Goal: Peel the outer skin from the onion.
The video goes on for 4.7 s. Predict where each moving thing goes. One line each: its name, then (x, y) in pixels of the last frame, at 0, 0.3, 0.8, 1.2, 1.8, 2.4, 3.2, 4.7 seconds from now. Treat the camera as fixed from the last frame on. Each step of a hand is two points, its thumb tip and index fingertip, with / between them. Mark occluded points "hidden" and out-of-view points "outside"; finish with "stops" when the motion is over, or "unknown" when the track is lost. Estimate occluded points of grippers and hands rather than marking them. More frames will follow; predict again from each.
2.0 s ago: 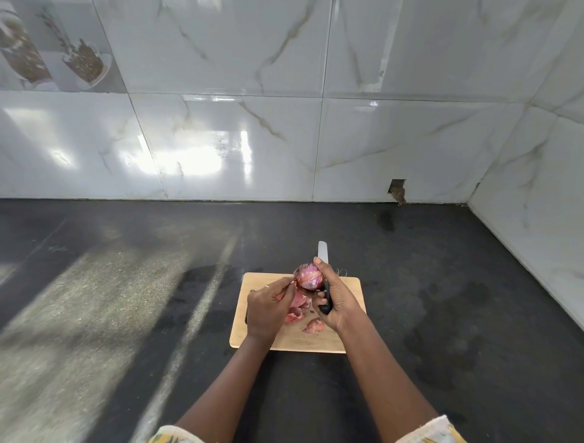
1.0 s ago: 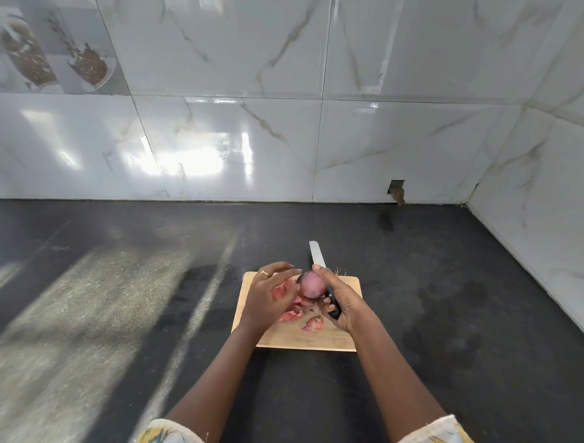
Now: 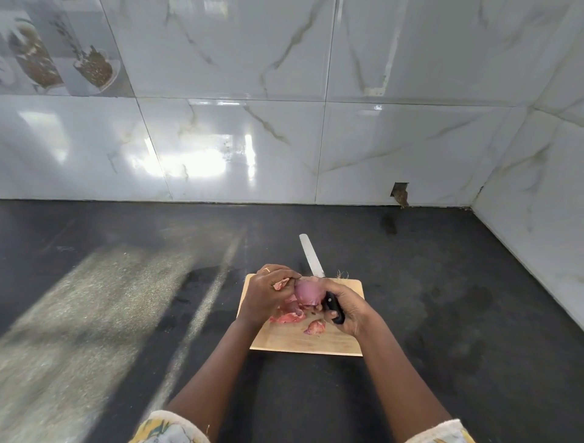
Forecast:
partly peeled red onion: (309, 291) (310, 292) (312, 289) (312, 288) (304, 288) (307, 282) (311, 289) (318, 280)
black-handled knife: (320, 277) (323, 273) (332, 270) (336, 267) (337, 261) (359, 286) (348, 259) (348, 259)
left hand: (292, 281)/(298, 276) (284, 274)/(290, 269) (296, 281)/(299, 275) (300, 287)/(301, 279) (306, 287)/(310, 287) (311, 285)/(306, 272) (315, 303)/(306, 278) (294, 277)/(300, 276)
right hand: (307, 283)/(309, 289) (310, 289)/(309, 289) (311, 298)/(315, 286) (310, 301)/(316, 282) (304, 285)/(316, 277) (358, 313)/(364, 302) (302, 313)/(306, 275) (302, 298)/(317, 266)

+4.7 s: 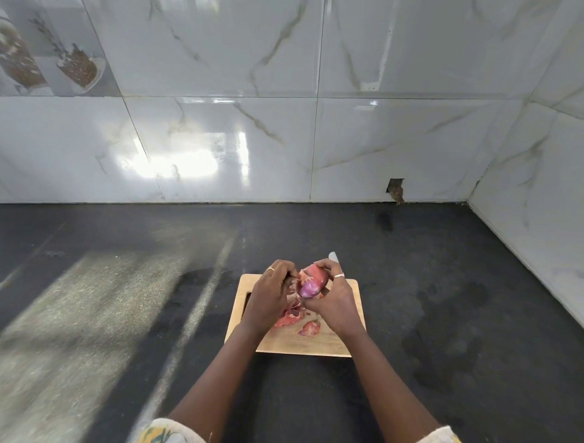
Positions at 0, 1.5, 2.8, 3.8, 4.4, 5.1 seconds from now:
partly peeled red onion: (312, 280) (317, 280) (320, 283) (318, 285) (321, 286) (322, 289)
left hand: (287, 278)/(294, 277) (311, 283)/(309, 277) (301, 274)/(303, 270) (299, 269)/(308, 260) (305, 284)/(306, 276) (303, 286)/(301, 283)
right hand: (296, 300)/(311, 266) (300, 296)/(315, 266) (302, 298)/(322, 266) (311, 290)/(309, 271) (304, 312)/(312, 273) (307, 311)/(314, 273)

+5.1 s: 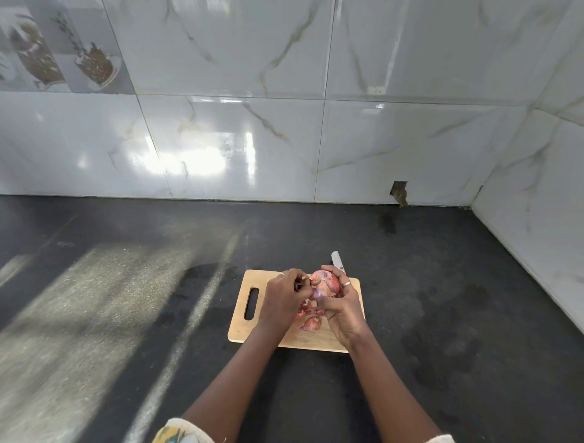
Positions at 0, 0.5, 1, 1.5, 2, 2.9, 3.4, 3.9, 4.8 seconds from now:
partly peeled red onion: (324, 285) (324, 283) (321, 281) (313, 287) (330, 275) (323, 279) (324, 280) (321, 278) (317, 278)
left hand: (305, 282)/(304, 279) (303, 271)/(302, 280) (315, 282)/(314, 270) (286, 280)/(296, 274) (298, 272)/(297, 268) (308, 280)/(306, 264) (298, 270)/(305, 264) (300, 269)/(302, 267) (307, 269)/(307, 258)
right hand: (309, 306)/(317, 270) (316, 302)/(322, 265) (310, 304)/(317, 269) (307, 294)/(308, 270) (330, 273)/(329, 253) (316, 275)/(323, 265) (319, 272)/(323, 264) (328, 265)/(320, 259) (319, 259)/(305, 270)

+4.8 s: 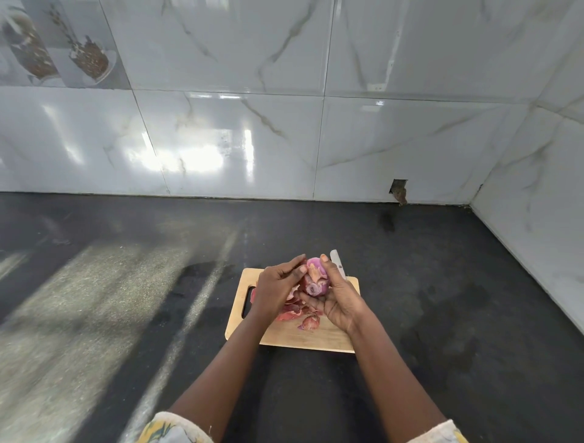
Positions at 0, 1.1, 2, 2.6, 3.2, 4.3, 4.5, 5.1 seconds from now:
partly peeled red onion: (316, 277) (320, 279) (320, 281) (319, 282) (327, 278) (318, 278) (319, 280) (325, 289)
left hand: (306, 268)/(306, 257) (310, 282)/(306, 266) (309, 272)/(308, 267) (303, 267)/(302, 266) (291, 267)/(295, 275) (302, 273)/(302, 266) (298, 271)/(298, 269) (300, 280)/(307, 268)
right hand: (318, 258)/(303, 269) (326, 261)/(306, 277) (327, 263)/(311, 269) (326, 267)/(309, 270) (329, 273)/(327, 265) (324, 260)/(314, 270) (324, 260)/(312, 270) (328, 264)/(310, 283)

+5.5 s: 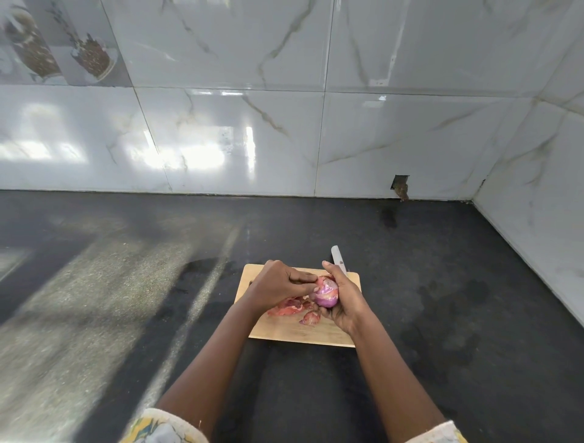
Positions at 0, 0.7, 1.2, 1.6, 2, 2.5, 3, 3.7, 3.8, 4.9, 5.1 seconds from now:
partly peeled red onion: (326, 291) (325, 290) (323, 285) (321, 286) (321, 280) (324, 281) (326, 285) (331, 284) (331, 283) (327, 276) (327, 276)
left hand: (315, 286)/(315, 273) (310, 281)/(311, 286) (313, 277)/(315, 273) (307, 280)/(305, 288) (304, 269)/(307, 272) (311, 275)/(310, 267) (299, 281)/(300, 285) (302, 267)/(295, 272) (313, 267)/(306, 266) (320, 278)/(313, 276) (316, 276)/(314, 264)
right hand: (320, 264)/(316, 277) (319, 262)/(319, 265) (321, 259)/(318, 271) (321, 258)/(321, 273) (325, 260)/(326, 268) (329, 261)/(330, 265) (333, 266)/(326, 271) (336, 262)/(328, 270) (335, 261)/(326, 268) (333, 258)/(322, 261) (334, 257)/(324, 260)

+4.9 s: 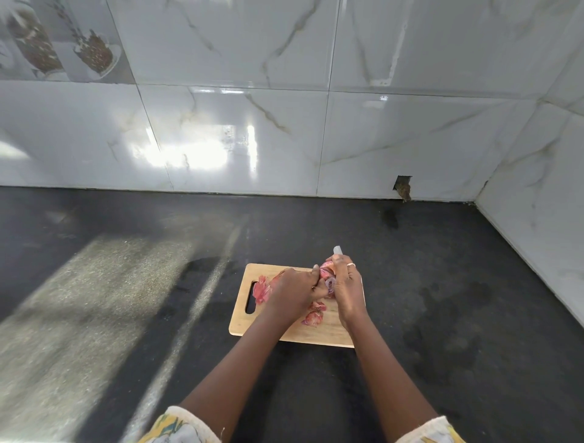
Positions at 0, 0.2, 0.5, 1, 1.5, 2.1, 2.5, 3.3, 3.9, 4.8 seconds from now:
left hand: (323, 278)/(316, 276) (319, 276)/(316, 265) (322, 271)/(323, 283) (323, 272)/(324, 292) (323, 273)/(318, 291) (310, 275)/(307, 286) (303, 264)/(307, 268) (305, 279)/(308, 275) (314, 260)/(315, 260) (324, 270)/(322, 258)
right hand: (336, 258)/(325, 261) (337, 257)/(327, 260) (333, 257)/(325, 260) (331, 262)/(325, 262) (331, 263)/(327, 264) (340, 259)/(331, 258) (343, 256)/(333, 255) (322, 261)/(330, 260) (329, 254)/(330, 255) (328, 257)/(336, 251)

